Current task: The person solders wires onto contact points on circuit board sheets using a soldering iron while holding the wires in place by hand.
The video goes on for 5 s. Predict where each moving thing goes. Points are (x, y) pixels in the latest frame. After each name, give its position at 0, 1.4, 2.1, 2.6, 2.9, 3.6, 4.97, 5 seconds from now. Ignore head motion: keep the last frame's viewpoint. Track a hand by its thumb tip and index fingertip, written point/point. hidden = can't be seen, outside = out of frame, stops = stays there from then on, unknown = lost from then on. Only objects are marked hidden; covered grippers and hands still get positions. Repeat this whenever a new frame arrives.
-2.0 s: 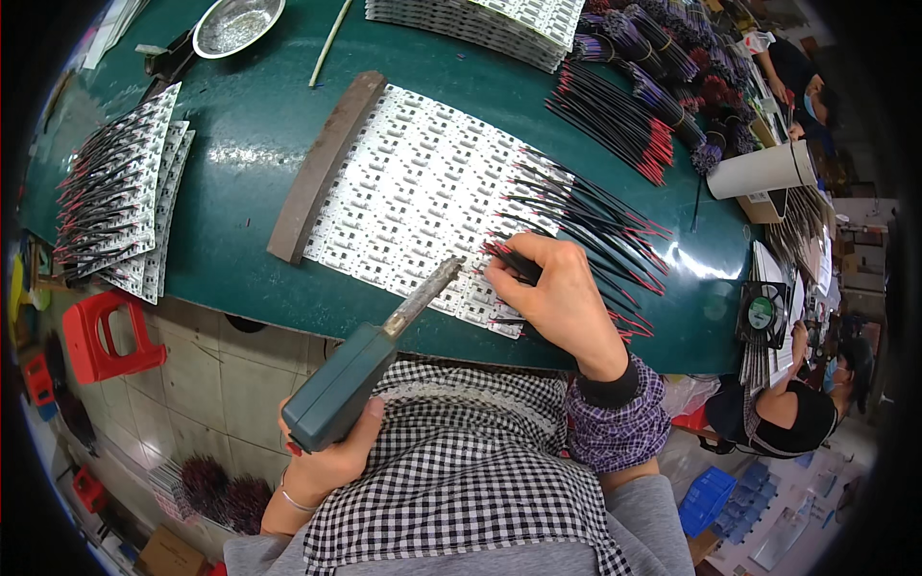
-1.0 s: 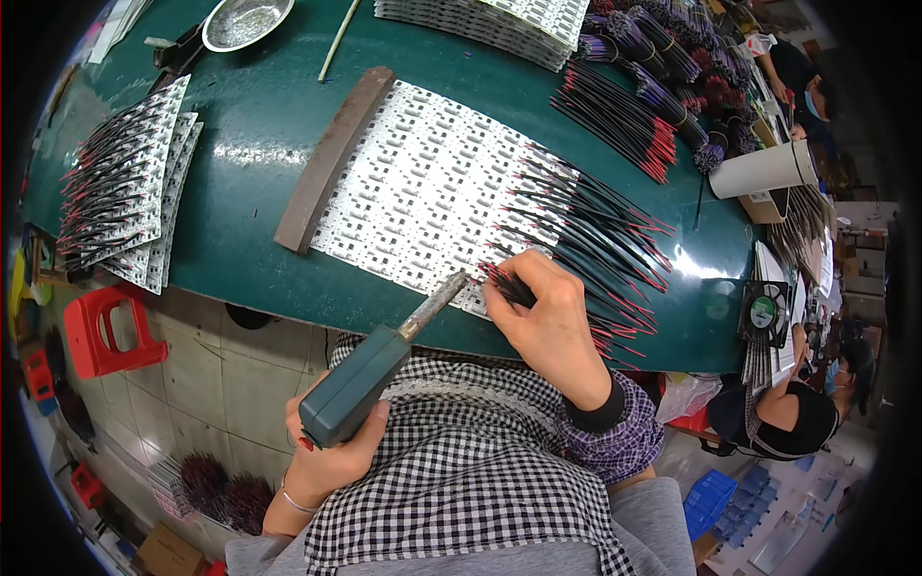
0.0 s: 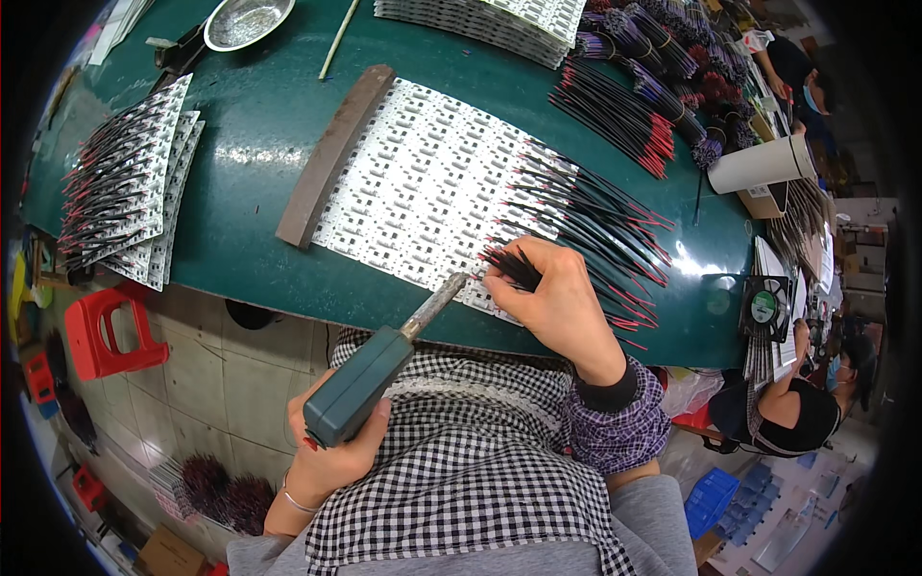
dark green soldering gun: (376, 361) (370, 374) (370, 378) (345, 371) (327, 356) (307, 218) (407, 189) (406, 190)
handful of black wires with red tips: (517, 269) (505, 298) (504, 296) (506, 288) (526, 266) (602, 118) (530, 141) (529, 142)
left hand: (384, 407)/(378, 390) (378, 417)/(372, 401) (378, 422)/(369, 405) (360, 422)/(350, 401) (352, 410)/(329, 371) (344, 288)/(318, 236) (410, 248)/(403, 210) (412, 247)/(404, 211)
right hand: (494, 278)/(510, 272) (489, 302)/(494, 289) (486, 300)/(489, 287) (487, 297)/(491, 275) (515, 281)/(520, 265) (599, 136)/(585, 111) (510, 142)/(525, 150) (510, 143)/(525, 150)

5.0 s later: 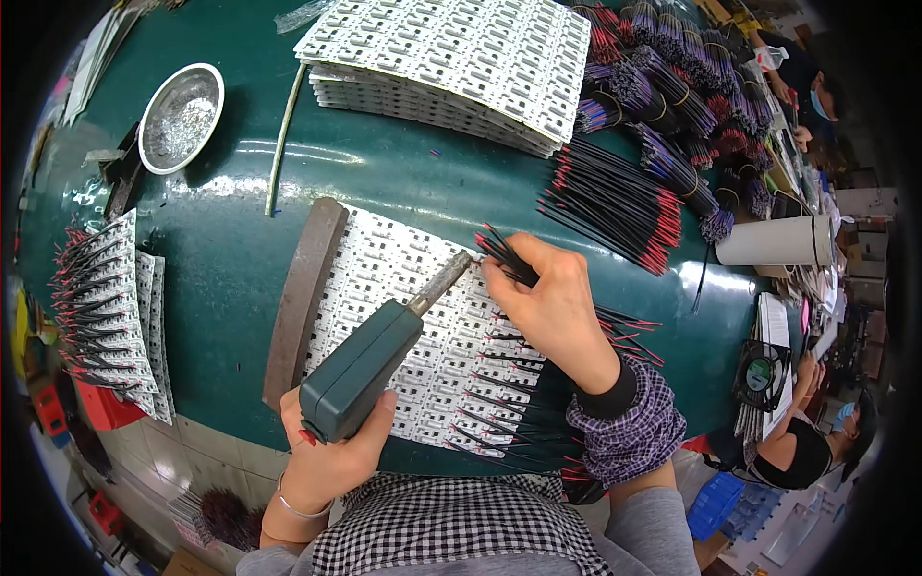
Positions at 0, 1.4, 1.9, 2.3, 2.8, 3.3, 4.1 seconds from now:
dark green soldering gun: (380, 343) (343, 358) (376, 348) (379, 348) (358, 351) (345, 356) (371, 363)
handful of black wires with red tips: (514, 262) (533, 256) (504, 259) (497, 263) (519, 259) (512, 291) (507, 285)
left hand: (392, 405)/(380, 370) (362, 417)/(336, 368) (392, 404)/(380, 392) (391, 402)/(384, 395) (382, 411)/(364, 389) (359, 416)/(337, 372) (387, 417)/(377, 412)
right hand: (491, 267)/(509, 271) (512, 263)/(517, 252) (491, 267)/(499, 249) (489, 272)/(493, 252) (502, 262)/(504, 244) (497, 295)/(493, 274) (489, 289)/(498, 277)

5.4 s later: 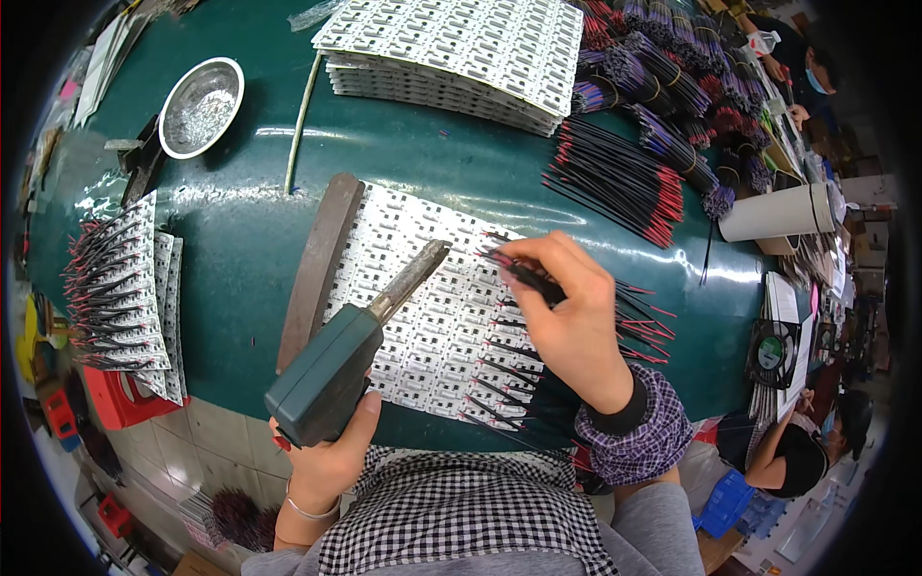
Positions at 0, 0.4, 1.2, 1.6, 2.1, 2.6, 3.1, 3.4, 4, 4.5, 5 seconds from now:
dark green soldering gun: (344, 344) (368, 350) (370, 353) (381, 359) (355, 356) (386, 333) (379, 337) (357, 350) (394, 333) (87, 444) (212, 329)
handful of black wires with red tips: (533, 276) (513, 278) (513, 274) (513, 273) (522, 260) (508, 241) (509, 239) (522, 245) (510, 242) (507, 240) (518, 296)
left hand: (366, 403)/(337, 354) (386, 401)/(367, 377) (386, 403)/(375, 389) (390, 405)/(381, 393) (373, 414)/(354, 373) (402, 392)/(387, 350) (390, 395)/(378, 361) (381, 403)/(362, 379) (408, 383)/(396, 382) (173, 413)/(131, 375) (269, 388)/(221, 330)
right hand: (521, 277)/(520, 257) (495, 276)/(503, 268) (495, 280)/(503, 269) (494, 277)/(500, 269) (511, 265)/(514, 254) (492, 252)/(499, 243) (494, 247)/(501, 245) (512, 260)/(511, 238) (494, 248)/(501, 244) (495, 244)/(504, 241) (501, 297)/(504, 286)

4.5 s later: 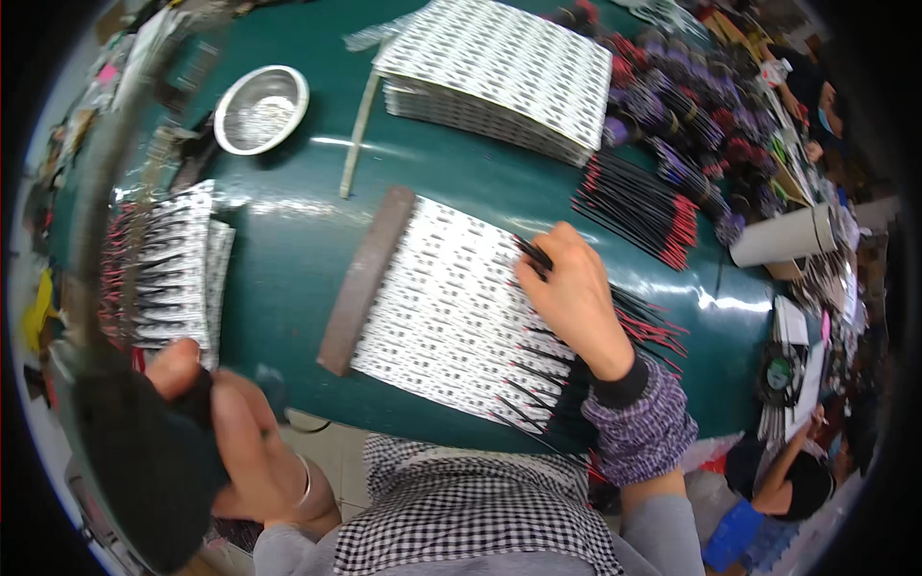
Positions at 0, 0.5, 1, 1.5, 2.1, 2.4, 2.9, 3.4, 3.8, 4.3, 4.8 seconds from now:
dark green soldering gun: (122, 396) (267, 311) (397, 366) (414, 365) (403, 367) (410, 370) (380, 372) (382, 378) (400, 384) stops
handful of black wires with red tips: (537, 258) (547, 306) (535, 310) (532, 308) (531, 306) (532, 300) (537, 308) (526, 324) (525, 321) stops
left hand: (227, 377)/(185, 339) (317, 371)/(275, 314) (416, 415)/(399, 384) (426, 409)/(415, 396) (417, 413)/(406, 400) (418, 413)/(409, 404) (403, 421)/(387, 397) (400, 426)/(383, 395) (415, 428)/(402, 413) (411, 430)/(401, 422) (413, 431)/(404, 422)
right hand: (526, 261)/(534, 258) (531, 307)/(534, 296) (523, 311)/(525, 302) (519, 307)/(525, 300) (519, 309)/(524, 301) (517, 303)/(523, 298) (518, 308)/(523, 298) (513, 324)/(515, 314) stops

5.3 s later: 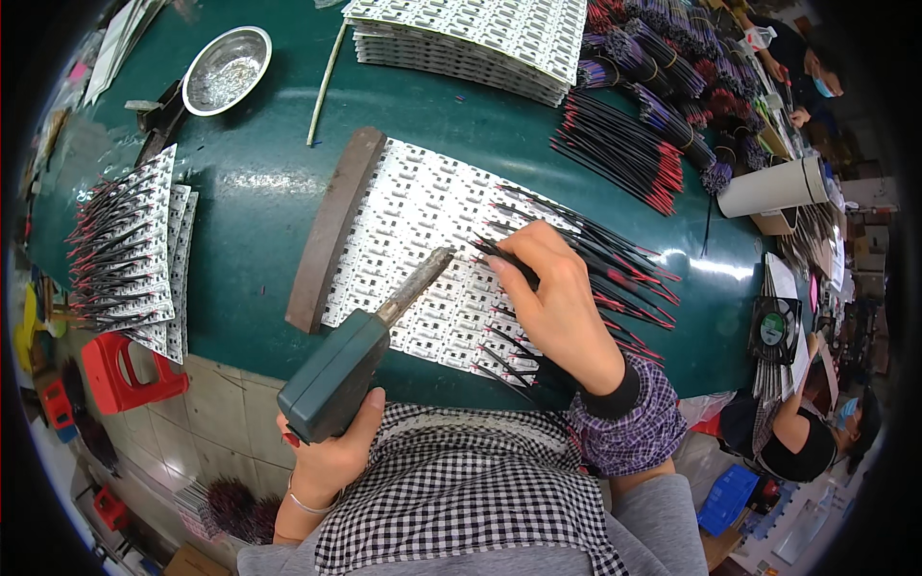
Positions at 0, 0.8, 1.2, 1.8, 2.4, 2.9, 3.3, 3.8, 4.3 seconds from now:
dark green soldering gun: (353, 346) (370, 355) (372, 357) (372, 361) (346, 365) (357, 373) (367, 375) (363, 378) (357, 381)
handful of black wires with red tips: (514, 264) (502, 280) (502, 280) (506, 274) (509, 272) (496, 298) (494, 298) (498, 292) (498, 291)
left hand: (375, 397)/(355, 363) (388, 406)/(370, 367) (389, 401)/(378, 393) (389, 406)/(376, 396) (370, 415)/(347, 379) (375, 422)/(355, 387) (383, 415)/(375, 407) (380, 420)/(369, 410) (379, 424)/(368, 415)
right hand: (500, 266)/(501, 252) (486, 285)/(494, 277) (485, 285)/(493, 277) (487, 280)/(495, 273) (503, 278)/(509, 263) (481, 300)/(488, 290) stops

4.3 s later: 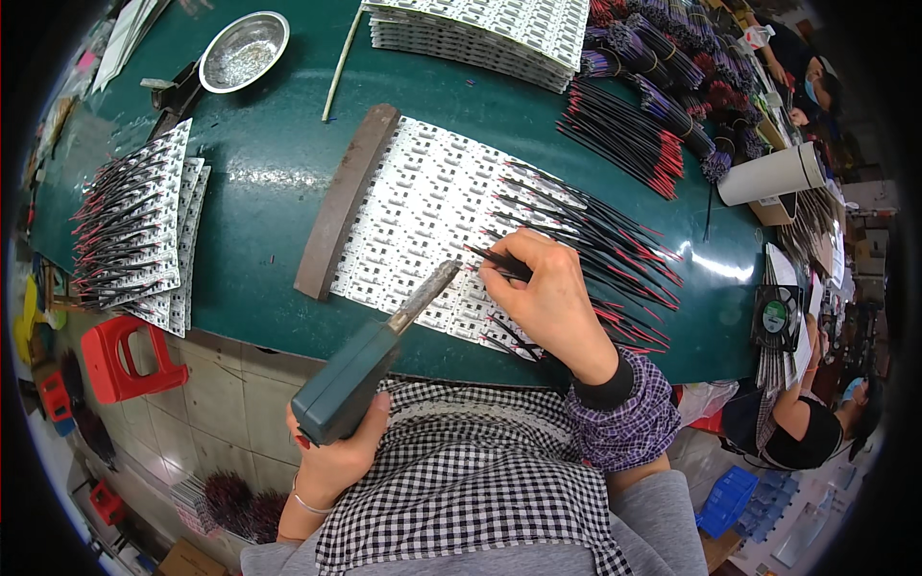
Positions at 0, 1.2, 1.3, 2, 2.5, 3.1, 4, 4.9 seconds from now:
dark green soldering gun: (364, 354) (346, 355) (345, 355) (358, 366) (371, 366) (367, 369) (337, 371) (367, 383)
handful of black wires with red tips: (507, 265) (517, 266) (518, 267) (503, 287) (502, 287) (505, 282) (513, 285) (488, 305)
left hand: (385, 399)/(375, 390) (370, 403)/(354, 376) (367, 405)/(350, 372) (378, 407)/(366, 394) (386, 406)/(377, 400) (385, 412)/(375, 403) (362, 418)/(343, 385) (379, 423)/(371, 411)
right hand: (490, 268)/(499, 263) (503, 268)/(503, 259) (506, 270)/(505, 260) (483, 289)/(491, 284) (481, 288)/(490, 285) (486, 284)/(491, 278) (510, 295)/(503, 275) (475, 305)/(479, 299)

